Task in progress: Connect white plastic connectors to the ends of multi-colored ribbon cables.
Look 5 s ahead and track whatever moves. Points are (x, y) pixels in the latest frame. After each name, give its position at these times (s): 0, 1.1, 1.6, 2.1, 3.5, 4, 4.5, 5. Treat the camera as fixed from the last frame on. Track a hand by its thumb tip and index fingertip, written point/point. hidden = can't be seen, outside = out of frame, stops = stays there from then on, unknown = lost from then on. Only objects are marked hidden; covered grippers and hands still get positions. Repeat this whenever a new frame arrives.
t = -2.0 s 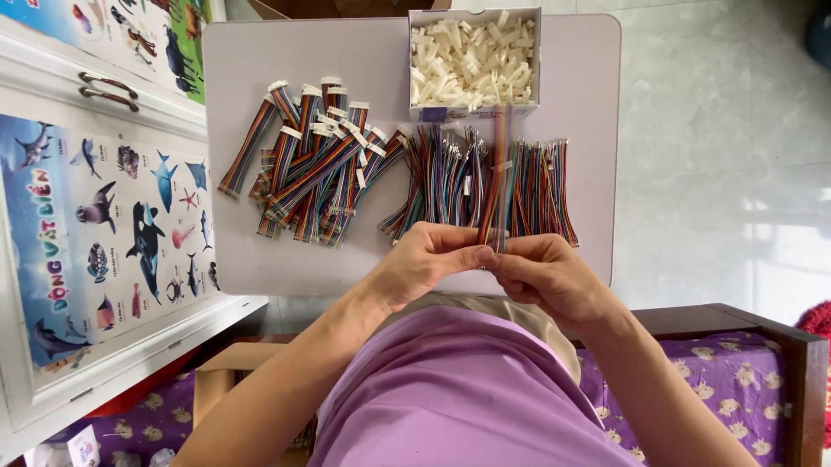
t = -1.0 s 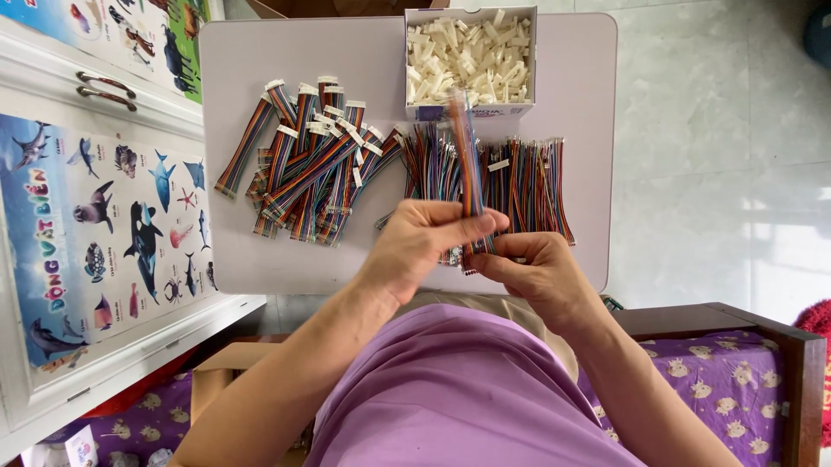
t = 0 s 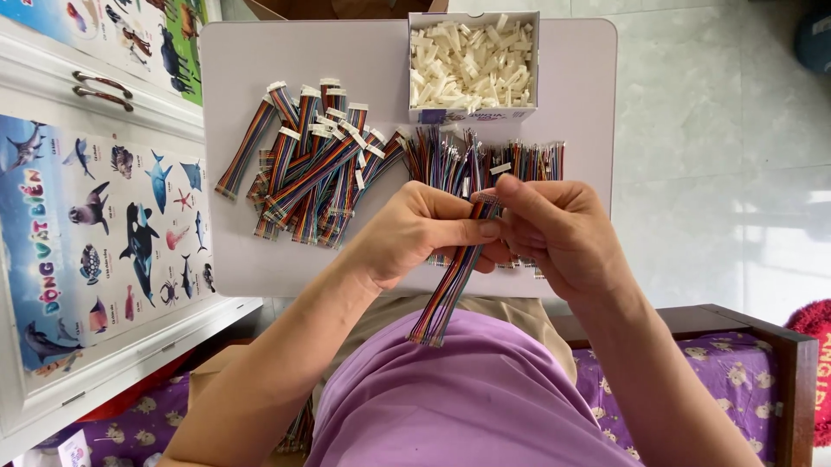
multi-colored ribbon cable: (454, 272) (444, 255) (444, 282) (441, 284) (411, 286) (410, 282) (417, 277) (430, 264)
white plastic connector: hidden (536, 218) (526, 236) (509, 249) (495, 256) (494, 251) (490, 245) (493, 232)
left hand: (489, 228)/(499, 227) (476, 203)/(490, 210) (477, 255)/(488, 258) (479, 254)/(490, 257) (476, 268)/(471, 281) (479, 264)/(470, 273) (481, 255)/(483, 268) (480, 242)/(472, 256)
right hand: (513, 182)/(485, 200) (529, 186)/(498, 172) (510, 231)/(498, 230) (507, 241)/(492, 225) (512, 250)/(492, 245) (503, 249)/(493, 243) (495, 245)/(485, 243) (497, 236)/(489, 233)

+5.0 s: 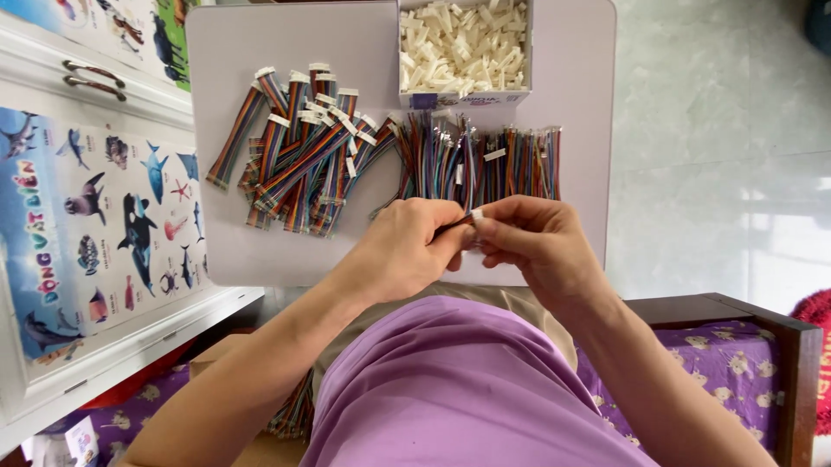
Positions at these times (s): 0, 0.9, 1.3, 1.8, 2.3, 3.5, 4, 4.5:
multi-colored ribbon cable: (415, 252) (232, 148) stops
multi-colored ribbon cable: hidden hidden hidden (484, 184) (458, 176) (454, 258) (431, 274) (433, 272)
white plastic connector: (476, 218) (258, 104) stops
white plastic connector: (495, 154) (491, 166) (543, 196) hidden hidden hidden (515, 212) (494, 227)
left hand: (468, 229)/(462, 244) (397, 175)/(391, 174) (482, 247)/(463, 206) (484, 228)/(473, 225) (479, 228)/(489, 219) (487, 211)/(500, 224) (468, 239)/(481, 248) (471, 241)/(486, 245)
right hand: (487, 223)/(479, 220) (490, 166)/(498, 157) (545, 177)/(537, 166) (499, 209)/(496, 232) (483, 237)/(479, 251) (507, 178)/(485, 193) (513, 217)/(500, 172) (506, 218)/(486, 223)

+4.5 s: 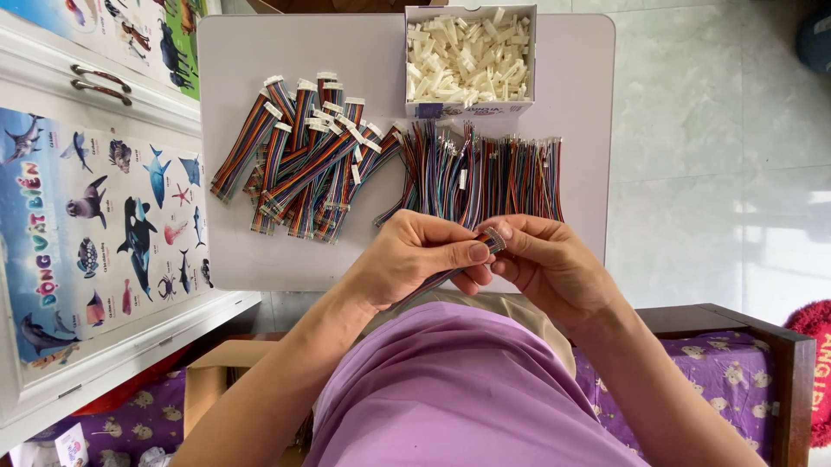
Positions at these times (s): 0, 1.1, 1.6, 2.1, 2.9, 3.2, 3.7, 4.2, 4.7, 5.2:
multi-colored ribbon cable: (439, 278) (412, 279) (409, 274) (413, 273) (413, 265) (408, 267) (402, 267) (403, 255) (394, 229) (392, 228)
white plastic connector: (499, 235) (491, 251) (493, 250) (496, 252) (491, 228) (485, 235) (474, 238) (466, 228) (482, 217) (482, 220)
left hand: (478, 247)/(491, 252) (473, 264)/(469, 276) (476, 262)/(472, 271) (480, 261)/(474, 273) (484, 244)/(479, 259) (474, 246)/(465, 268) (467, 248)/(460, 264) (459, 248)/(437, 262) (459, 238)/(451, 222) (458, 243)/(458, 221)
right hand: (510, 226)/(491, 231) (508, 247)/(491, 243) (509, 248)/(495, 241) (510, 255)/(499, 246) (500, 233)/(489, 229) (490, 243)/(484, 236) (480, 244)/(474, 240) (480, 233)/(469, 230) (497, 217)/(487, 215) (495, 219)/(485, 217)

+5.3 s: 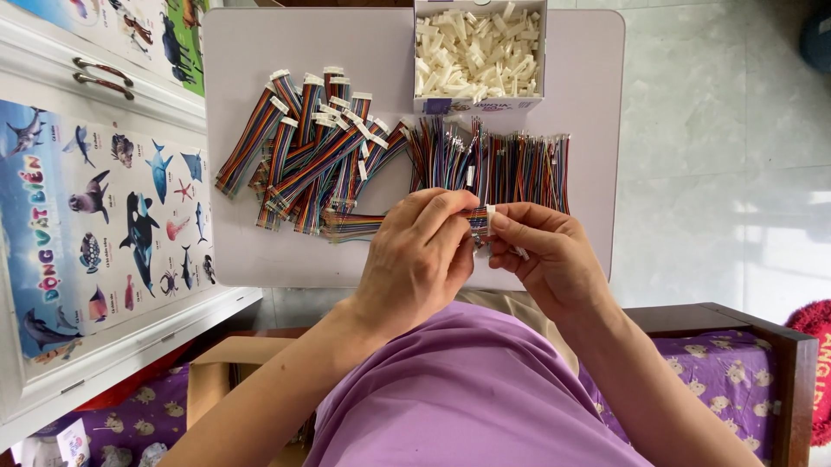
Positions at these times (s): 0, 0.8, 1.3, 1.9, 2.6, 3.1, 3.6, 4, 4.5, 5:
multi-colored ribbon cable: (404, 223) (315, 167) stops
multi-colored ribbon cable: hidden (519, 199) (500, 204) (492, 162) (467, 266) (466, 259) (469, 279) (467, 256) (447, 265) (449, 264)
white plastic connector: (491, 215) (332, 110) stops
left hand: (466, 238)/(467, 219) (410, 171)/(399, 147) (493, 224)/(517, 225) (504, 222)/(521, 214) (504, 218)/(519, 223) (503, 218)/(516, 222) (509, 215)/(526, 229) (500, 209)/(515, 219) (492, 215)/(503, 224) (494, 218)/(502, 222)
right hand: (505, 216)/(495, 215) (493, 260)/(520, 248) (522, 246)/(521, 258) (494, 250)/(479, 256) (534, 167)/(502, 200) (535, 179)/(504, 202) (523, 181)/(493, 190) (529, 173)/(491, 188) (528, 179)/(484, 200) (512, 194)/(487, 202)

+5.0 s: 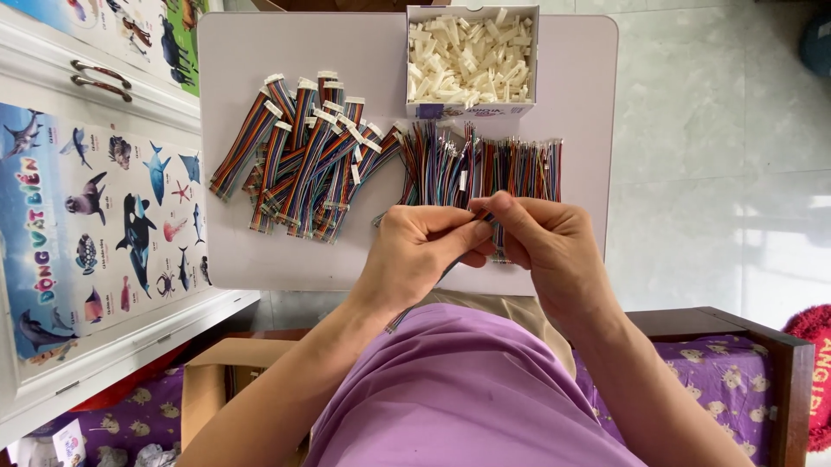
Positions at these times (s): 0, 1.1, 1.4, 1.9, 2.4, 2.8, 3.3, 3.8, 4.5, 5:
multi-colored ribbon cable: (439, 270) (414, 279) (410, 276) (407, 271) (403, 271) (399, 270) (399, 284) (408, 260) (268, 152) hidden
white plastic connector: hidden (491, 247) (491, 245) (487, 240) (484, 240) (477, 239) (469, 243) (471, 232) (289, 107) hidden
left hand: (483, 225)/(491, 229) (469, 257)/(468, 272) (470, 257)/(467, 271) (465, 252)/(464, 262) (463, 252)/(464, 262) (460, 249)/(460, 259) (462, 259)/(465, 267) (462, 249)/(457, 266) (295, 120)/(289, 137) (349, 177)/(268, 90)
right hand: (502, 201)/(478, 208) (509, 240)/(487, 227) (509, 237)/(486, 225) (504, 241)/(486, 226) (501, 237)/(483, 228) (487, 242)/(477, 230) (473, 247)/(467, 243) (478, 237)/(470, 234) (470, 214)/(461, 207) (397, 178)/(383, 192)

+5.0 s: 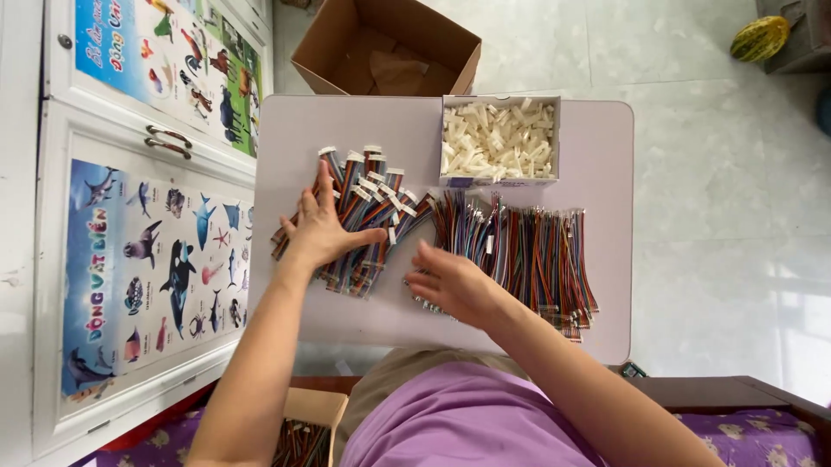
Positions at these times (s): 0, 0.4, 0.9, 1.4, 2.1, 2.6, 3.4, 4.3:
bunch of ribbon cables with white connectors: (356, 218) (371, 226) (360, 236) (310, 267) outside (270, 456) (287, 433) (287, 433)
left hand: (385, 241)/(319, 163) (406, 251)/(347, 170) (397, 273)/(343, 191) (390, 268)/(313, 206) outside/(200, 450) outside/(264, 438) (311, 350)/(296, 342) (442, 280)/(421, 253)
right hand: (430, 244)/(415, 254) (402, 209)/(378, 232) (392, 228)/(368, 230) (392, 246)/(369, 236) (475, 261)/(454, 238) (615, 171)/(605, 164) (482, 164)/(491, 146) (527, 285)/(589, 255)

